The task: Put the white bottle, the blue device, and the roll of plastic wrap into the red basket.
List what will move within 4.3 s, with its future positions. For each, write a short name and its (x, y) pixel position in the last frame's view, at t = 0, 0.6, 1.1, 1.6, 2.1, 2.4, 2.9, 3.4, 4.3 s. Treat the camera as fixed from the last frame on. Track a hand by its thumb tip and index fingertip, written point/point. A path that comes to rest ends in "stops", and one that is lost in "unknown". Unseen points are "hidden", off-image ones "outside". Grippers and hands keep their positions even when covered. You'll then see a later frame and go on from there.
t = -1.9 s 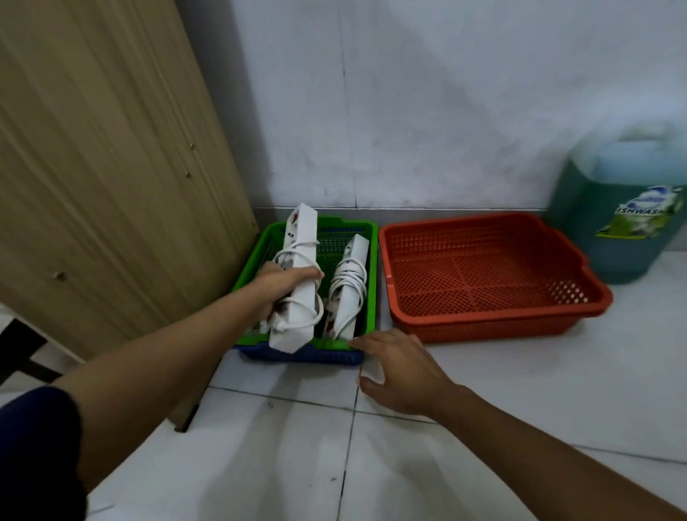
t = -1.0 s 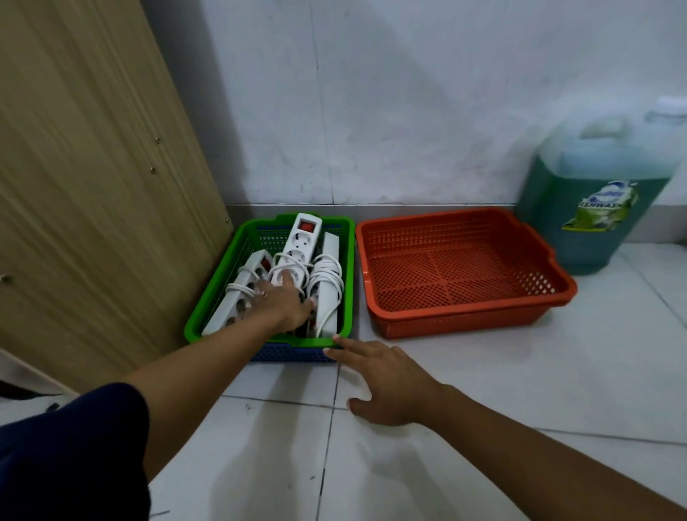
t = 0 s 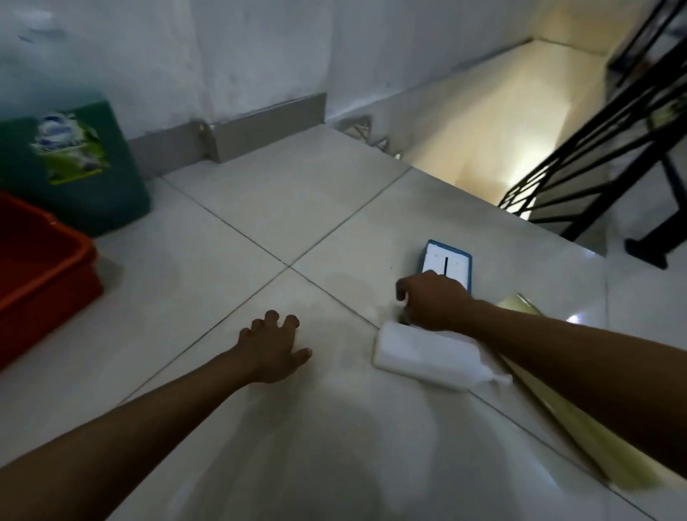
white plastic bottle: (435, 357) (390, 344) (39, 302) outside outside outside stops
blue and white device: (445, 274) (445, 274) (445, 274) (445, 274) (445, 274) (445, 274) (445, 274) (445, 271) (181, 278)
left hand: (312, 349)/(295, 319) (313, 355)/(296, 327) (58, 343)/outside outside outside outside (341, 290)/(325, 277) (345, 273)/(330, 269) (174, 305)/(181, 273)
right hand: (410, 305)/(404, 297) (394, 367)/(371, 310) (58, 330)/outside outside outside (72, 326)/(37, 291) (386, 305)/(387, 267) (409, 286)/(446, 265) (196, 295)/(170, 245)

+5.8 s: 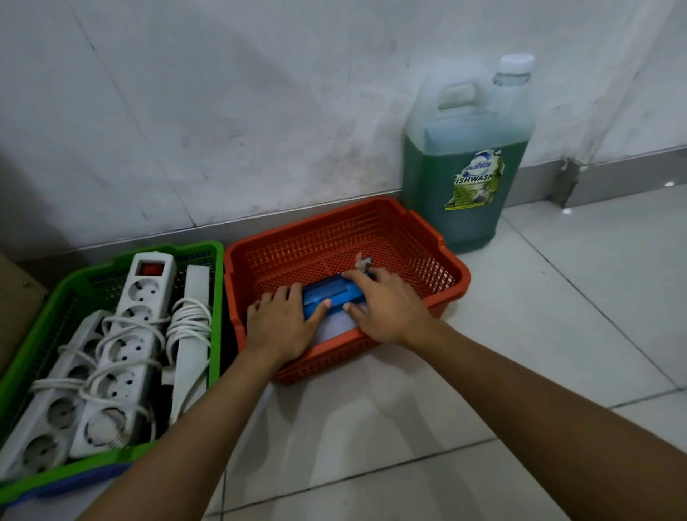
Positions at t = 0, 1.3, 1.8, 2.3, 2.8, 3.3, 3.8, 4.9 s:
blue and white device: (327, 295) hidden hidden (305, 295) stops
roll of plastic wrap: hidden hidden outside outside (558, 405) (316, 246) (316, 252) (313, 238)
red plastic basket: (343, 279) (343, 279) (343, 279) (343, 279) (343, 279) (343, 279) (343, 279) (326, 274)
left hand: (328, 299)/(301, 295) outside outside (543, 369)/(527, 405) (489, 331)/(468, 347) (224, 220)/(235, 250) (264, 280)/(236, 257) (299, 317)/(292, 308)

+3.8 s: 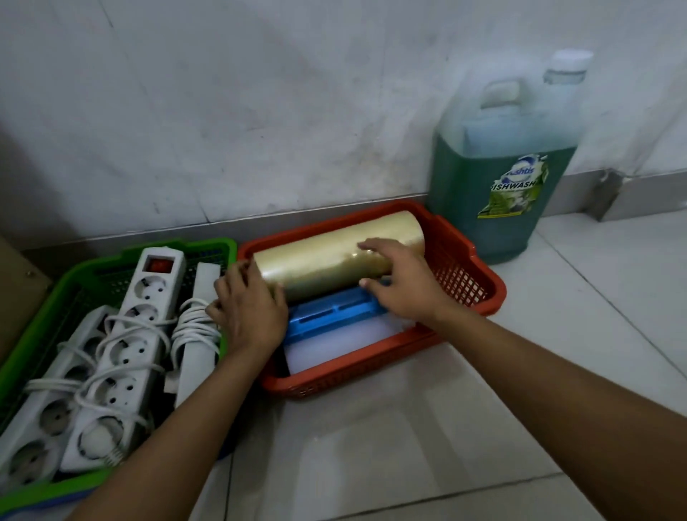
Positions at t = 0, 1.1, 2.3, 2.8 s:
roll of plastic wrap: (338, 256) (336, 241) stops
red plastic basket: (365, 299) (349, 282) (334, 289) (334, 289)
green plastic basket: (107, 371) (107, 371) (83, 340) (8, 356)
left hand: (281, 283)/(252, 257) (318, 328)/(308, 315) (184, 410)/(156, 376) (153, 341)/(169, 267)
right hand: (363, 281)/(360, 248) (403, 315)/(417, 314) (187, 442)/(191, 398) (199, 167)/(139, 95)

